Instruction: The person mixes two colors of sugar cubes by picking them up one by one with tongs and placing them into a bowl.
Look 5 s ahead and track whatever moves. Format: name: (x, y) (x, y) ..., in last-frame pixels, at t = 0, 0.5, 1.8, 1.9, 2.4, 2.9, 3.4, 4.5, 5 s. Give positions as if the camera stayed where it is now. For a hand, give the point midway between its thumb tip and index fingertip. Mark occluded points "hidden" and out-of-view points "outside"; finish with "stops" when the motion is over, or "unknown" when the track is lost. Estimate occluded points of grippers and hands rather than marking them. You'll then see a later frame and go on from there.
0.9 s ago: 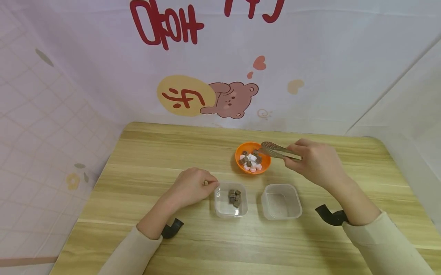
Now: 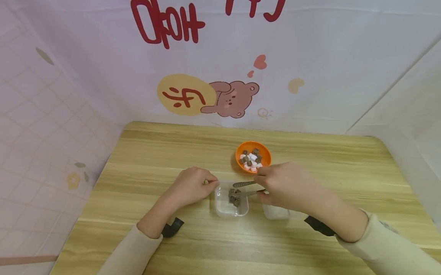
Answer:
metal tongs: (251, 188) (235, 195) (237, 193) (236, 195) (233, 194) (238, 189) (264, 159) (262, 177) (242, 191)
brown sugar cube: hidden hidden hidden hidden hidden (229, 190) (244, 160) hidden hidden
right hand: (265, 191) (257, 193) (260, 191) (256, 191) (252, 189) (256, 190) (275, 165) (267, 179) (259, 195)

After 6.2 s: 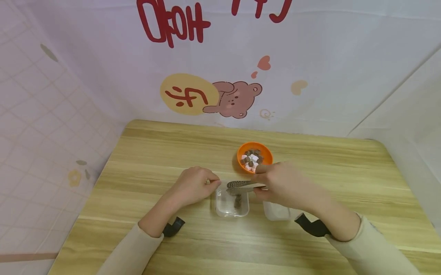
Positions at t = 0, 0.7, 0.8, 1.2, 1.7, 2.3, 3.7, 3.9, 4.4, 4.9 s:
metal tongs: (247, 186) (275, 154) (275, 154) (266, 161) (251, 183) (236, 194) (256, 176) (269, 159) (278, 153) (264, 169)
brown sugar cube: (233, 192) (233, 192) (233, 192) (233, 192) (233, 192) (233, 192) (234, 174) (248, 156) hidden hidden
right hand: (258, 190) (283, 158) (283, 159) (275, 166) (263, 188) (255, 196) (263, 181) (277, 166) (286, 159) (272, 174)

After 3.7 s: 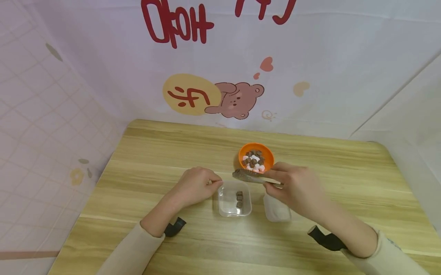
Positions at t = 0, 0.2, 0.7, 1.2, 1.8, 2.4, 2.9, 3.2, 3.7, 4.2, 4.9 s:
metal tongs: (257, 177) (270, 160) (280, 155) (266, 170) (242, 197) (238, 199) (235, 201) (247, 181) (270, 156) (277, 154) (261, 176)
brown sugar cube: (236, 175) (249, 157) hidden hidden hidden hidden hidden hidden hidden hidden hidden
brown sugar cube: (239, 205) (239, 205) (239, 205) (239, 205) hidden hidden (231, 204) (232, 186) (250, 155) hidden hidden
right hand: (265, 182) (278, 167) (287, 160) (274, 175) (263, 194) (250, 194) (255, 196) (262, 181) (279, 159) (286, 158) (266, 178)

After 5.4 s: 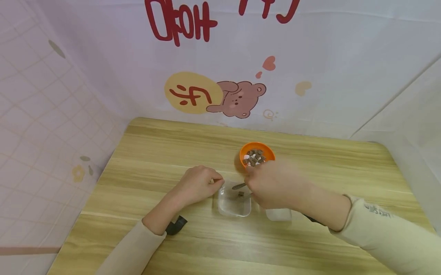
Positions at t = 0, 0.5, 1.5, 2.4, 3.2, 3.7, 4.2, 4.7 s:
metal tongs: (243, 191) (235, 194) (250, 176) (282, 151) (256, 184) (242, 188) (240, 191) (238, 193)
right hand: (263, 190) (257, 195) (264, 179) (289, 156) (263, 186) (262, 192) (255, 193) (261, 194)

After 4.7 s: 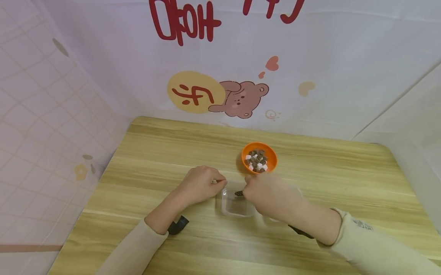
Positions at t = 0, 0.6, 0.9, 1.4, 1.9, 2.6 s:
metal tongs: (240, 193) (272, 165) (281, 153) (277, 155) (305, 154) (307, 165)
brown sugar cube: (238, 194) (249, 164) (260, 150) hidden hidden hidden
right hand: (263, 194) (276, 171) (286, 159) (283, 159) (309, 158) (314, 171)

